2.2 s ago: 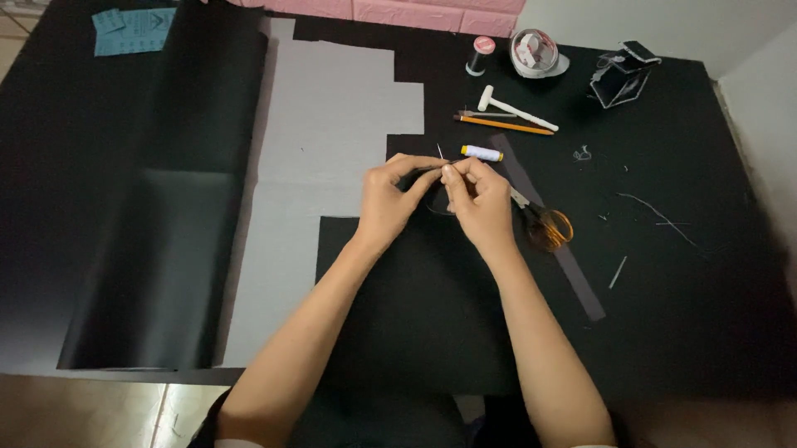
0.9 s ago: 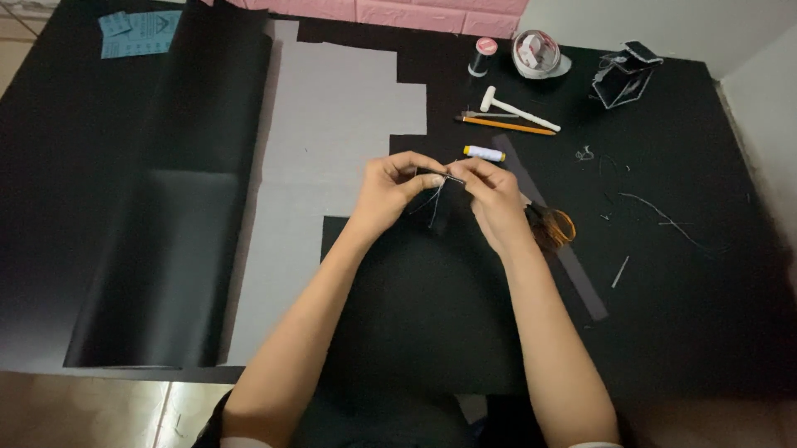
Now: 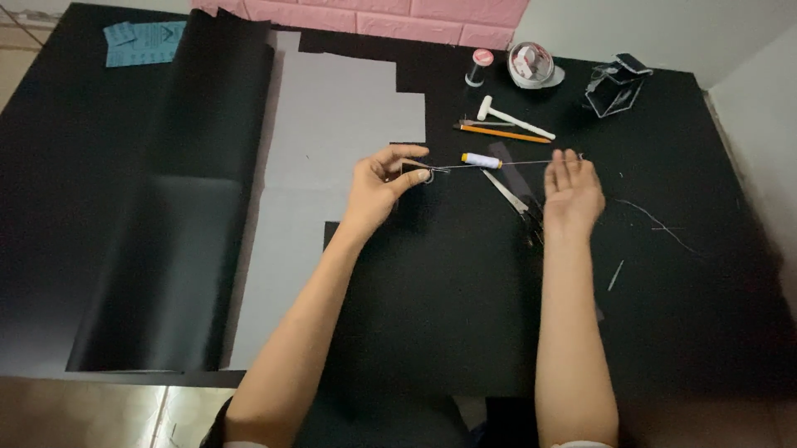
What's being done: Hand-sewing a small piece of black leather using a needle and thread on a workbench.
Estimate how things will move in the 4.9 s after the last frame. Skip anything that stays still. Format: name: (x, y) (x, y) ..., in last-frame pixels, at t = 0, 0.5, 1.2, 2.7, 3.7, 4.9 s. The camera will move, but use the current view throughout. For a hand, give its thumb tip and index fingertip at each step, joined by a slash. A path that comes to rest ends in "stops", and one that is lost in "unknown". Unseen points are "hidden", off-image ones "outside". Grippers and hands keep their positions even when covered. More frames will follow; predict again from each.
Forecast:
small black leather piece: (421, 193) (414, 189) (430, 201) (423, 221) (419, 225) (429, 226)
sewing needle with white thread: (557, 159) (592, 181) (452, 170) (446, 191) stops
left hand: (431, 172)/(429, 150) (419, 172)/(415, 152) (438, 174)/(436, 153) (434, 195)/(431, 175) (435, 198)/(430, 182) (444, 192)/(438, 200)
right hand: (589, 162)/(583, 165) (632, 174)/(625, 181) (458, 171)/(458, 170) (449, 186)/(451, 187) (448, 186)/(450, 191) (457, 187)/(452, 188)

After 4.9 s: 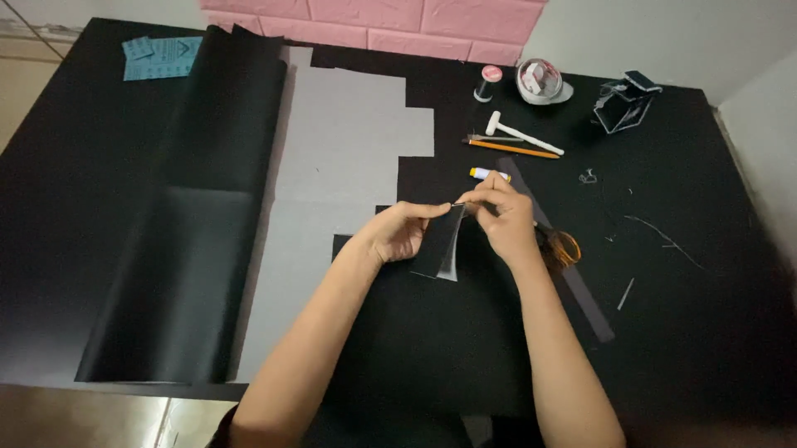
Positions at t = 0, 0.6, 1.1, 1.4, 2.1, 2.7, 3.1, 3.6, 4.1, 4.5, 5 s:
small black leather piece: (438, 241) (440, 237) (444, 240) (445, 242) (453, 237) (440, 205) (408, 177) (384, 169) (430, 201) (373, 168) (338, 162)
sewing needle with white thread: (457, 203) (458, 199) (459, 204) (459, 205) (463, 203) (456, 182) (406, 161) (366, 143) (448, 171) (486, 239) (530, 210)
left hand: (453, 207)/(448, 215) (440, 203)/(446, 201) (450, 210)/(453, 212) (449, 211)/(455, 211) (462, 210)/(463, 211) (458, 197)/(455, 189) (410, 166)/(408, 164) (384, 158)/(379, 155) (452, 190)/(451, 186) (367, 152)/(361, 153) (322, 148)/(319, 157)
right hand: (467, 202)/(461, 203) (461, 204)/(458, 199) (461, 208)/(459, 205) (455, 211)/(459, 213) (463, 198)/(469, 209) (455, 188)/(454, 205) (431, 211)/(434, 226) (531, 183)/(534, 185) (442, 205)/(445, 170) (483, 185)/(471, 195) (529, 167)/(527, 173)

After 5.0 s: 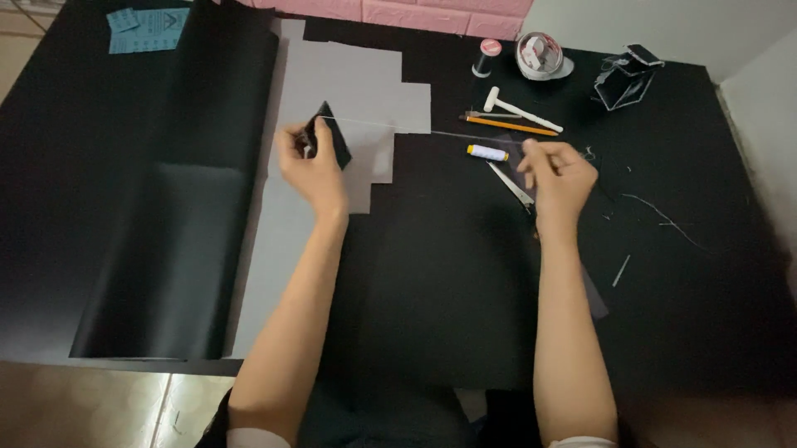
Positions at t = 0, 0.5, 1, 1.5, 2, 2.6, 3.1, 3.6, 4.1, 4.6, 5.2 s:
small black leather piece: (331, 137) (402, 156) (435, 168) (437, 167) (438, 167) (437, 174) (438, 175) (438, 177) (441, 183) (368, 148) (400, 167)
sewing needle with white thread: (528, 187) (525, 167) (449, 161) (450, 160) (450, 161) (450, 164) (450, 164) (448, 161) (446, 156) (354, 120) (398, 137)
left hand: (315, 122)/(312, 132) (404, 135)/(398, 134) (446, 157)/(442, 148) (449, 160)/(445, 150) (449, 159)/(445, 150) (442, 165)/(445, 155) (442, 166)/(446, 157) (440, 168)/(447, 160) (453, 173)/(459, 162) (358, 134)/(358, 126) (403, 140)/(399, 133)
right hand: (527, 142)/(525, 149) (561, 137)/(556, 138) (451, 167)/(451, 166) (452, 166)/(451, 165) (452, 165)/(451, 164) (455, 169)/(452, 167) (455, 170)/(451, 168) (453, 166)/(449, 170) (460, 165)/(450, 178) (439, 177)/(431, 177) (470, 158)/(459, 148)

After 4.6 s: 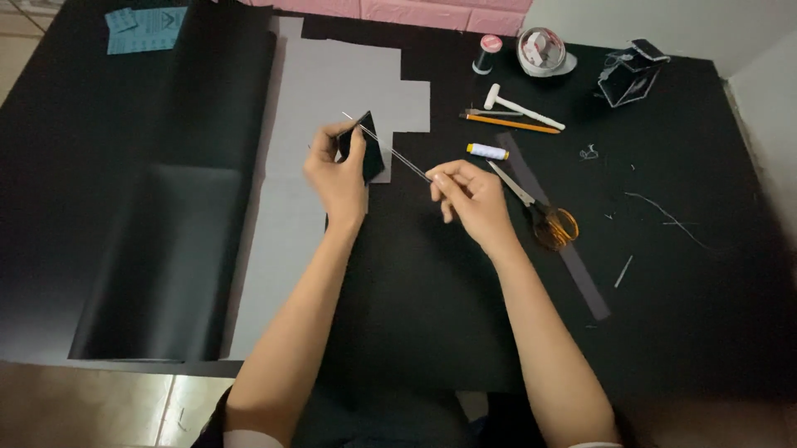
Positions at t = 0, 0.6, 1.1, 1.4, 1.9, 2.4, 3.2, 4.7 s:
small black leather piece: (365, 147) (398, 166) (435, 208) (433, 206) (427, 208) (426, 200) (414, 198) (420, 193)
sewing needle with white thread: (350, 118) (396, 135) (449, 175) (447, 169) (483, 166) (572, 161) (599, 163) (442, 165)
left hand: (355, 133)/(355, 124) (400, 138)/(397, 131) (446, 187)/(450, 174) (444, 177)/(448, 164) (433, 179)/(437, 168) (426, 174)/(427, 158) (420, 170)/(419, 162) (427, 167)/(428, 159)
right hand: (437, 176)/(429, 176) (468, 156)/(458, 146) (450, 160)/(444, 167) (447, 164)/(441, 169) (485, 163)/(482, 166) (620, 163)/(607, 159) (627, 146)/(624, 144) (450, 166)/(449, 170)

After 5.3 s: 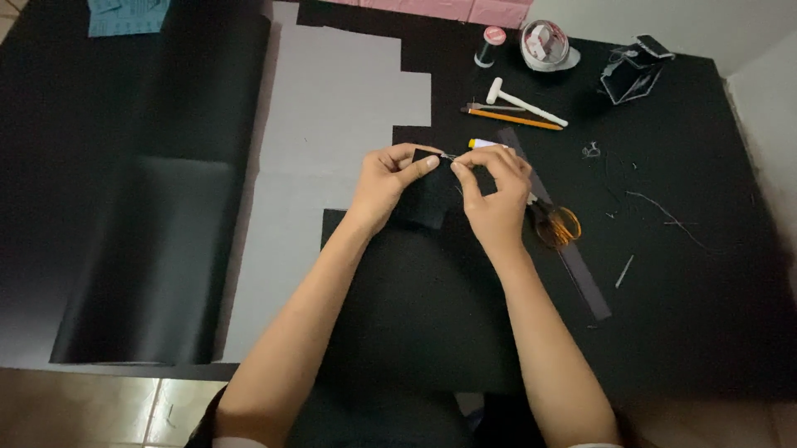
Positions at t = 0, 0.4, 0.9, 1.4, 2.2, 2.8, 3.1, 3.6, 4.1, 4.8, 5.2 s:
small black leather piece: (427, 189) (427, 188) (425, 190) (431, 192) (431, 184) (432, 183) (435, 186) (436, 212) (423, 191) (443, 198) (437, 201)
sewing needle with white thread: (450, 158) (448, 159) (446, 160) (452, 164) (469, 160) (456, 166) (457, 170) (470, 169) (506, 155) (545, 140) (464, 163)
left hand: (432, 161)/(434, 154) (432, 159)/(433, 153) (429, 160)/(431, 154) (433, 161)/(437, 157) (434, 155)/(441, 151) (441, 158)/(448, 153) (439, 161)/(448, 154) (453, 178)/(469, 173) (435, 142)/(443, 141) (445, 167)/(450, 152) (441, 164)/(448, 150)
right hand: (454, 161)/(455, 165) (453, 162)/(453, 164) (453, 164)/(453, 166) (454, 162)/(455, 166) (475, 157)/(478, 163) (462, 163)/(464, 169) (459, 166)/(462, 173) (480, 155)/(477, 158) (508, 155)/(501, 148) (548, 133)/(545, 141) (471, 158)/(470, 166)

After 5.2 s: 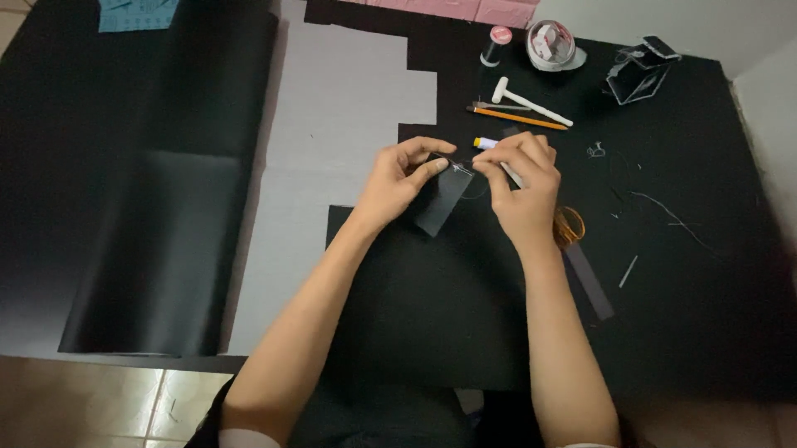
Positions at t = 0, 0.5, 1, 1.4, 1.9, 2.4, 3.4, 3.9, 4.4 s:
small black leather piece: (442, 198) (440, 200) (435, 204) (437, 207) (437, 206) (431, 208) (428, 213) (435, 210) (433, 207)
sewing needle with white thread: (470, 161) (461, 171) (459, 178) (462, 174) (465, 166) (456, 170) (453, 177) (468, 167) (467, 166)
left hand: (446, 161)/(454, 147) (444, 163)/(451, 149) (445, 167)/(454, 153) (448, 169)/(454, 150) (447, 169)/(456, 147) (440, 156)/(458, 148) (442, 166)/(463, 155) (454, 171)/(461, 167) (453, 165)/(459, 160)
right hand: (477, 156)/(476, 163) (466, 164)/(468, 172) (462, 167)/(466, 176) (460, 174)/(462, 183) (466, 162)/(471, 168) (462, 164)/(463, 170) (455, 170)/(458, 178) (477, 157)/(473, 161) (472, 160)/(469, 171)

